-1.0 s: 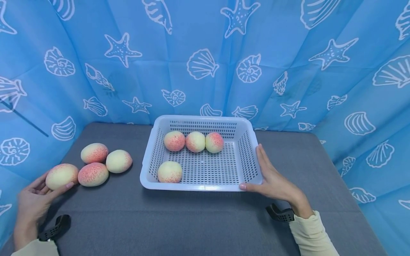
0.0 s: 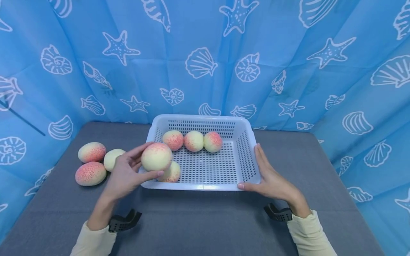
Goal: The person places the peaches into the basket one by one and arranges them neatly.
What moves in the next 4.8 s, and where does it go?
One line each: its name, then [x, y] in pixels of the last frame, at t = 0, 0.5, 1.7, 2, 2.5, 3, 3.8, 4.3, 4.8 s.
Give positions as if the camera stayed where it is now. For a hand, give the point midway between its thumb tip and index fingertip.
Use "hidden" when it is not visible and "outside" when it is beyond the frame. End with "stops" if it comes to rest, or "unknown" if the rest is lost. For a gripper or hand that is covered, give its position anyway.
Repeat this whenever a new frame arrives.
yellow and pink peach: [157, 158] [194, 167] [193, 172] stops
red speckled peach: [91, 174] [91, 174] [91, 174] [91, 174] [91, 174] [91, 174] [91, 174] [87, 173] [83, 156]
left hand: [160, 156] [204, 168] [202, 168] [194, 164] [157, 151] [78, 161] [88, 175] [85, 174] [84, 158]

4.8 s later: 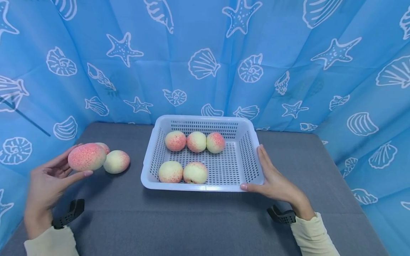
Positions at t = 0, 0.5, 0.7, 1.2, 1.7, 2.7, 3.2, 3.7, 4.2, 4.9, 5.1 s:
red speckled peach: [87, 157] [168, 152] [199, 159] [224, 172] [224, 174] [220, 170] [222, 174] stops
left hand: [88, 159] [169, 153] [201, 159] [230, 171] [228, 172] [228, 170] [227, 172] [223, 167] [203, 163] [113, 147] [116, 154]

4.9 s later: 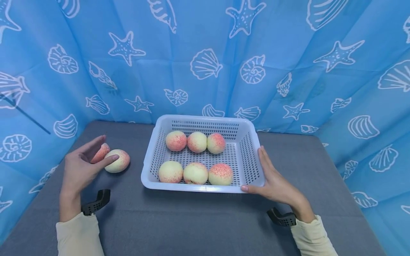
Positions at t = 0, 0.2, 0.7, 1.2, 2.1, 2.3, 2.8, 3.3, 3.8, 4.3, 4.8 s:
yellow and pink peach: [117, 161] [117, 161] [117, 162] [122, 161] [121, 149] [142, 144] [176, 149] [177, 150] [179, 150] [186, 151] [187, 152]
left hand: [113, 146] [116, 154] [119, 155] [124, 155] [127, 145] [149, 140] [185, 144] [183, 145] [184, 146] [183, 148] [181, 142]

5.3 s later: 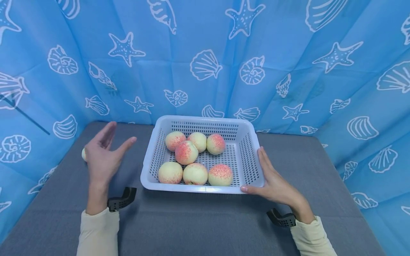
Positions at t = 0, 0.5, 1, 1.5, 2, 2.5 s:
yellow and pink peach: [90, 154] [90, 154] [96, 152] [84, 136] [186, 143] [207, 157]
left hand: [128, 130] [88, 148] [96, 148] [87, 132] [188, 138] [215, 153]

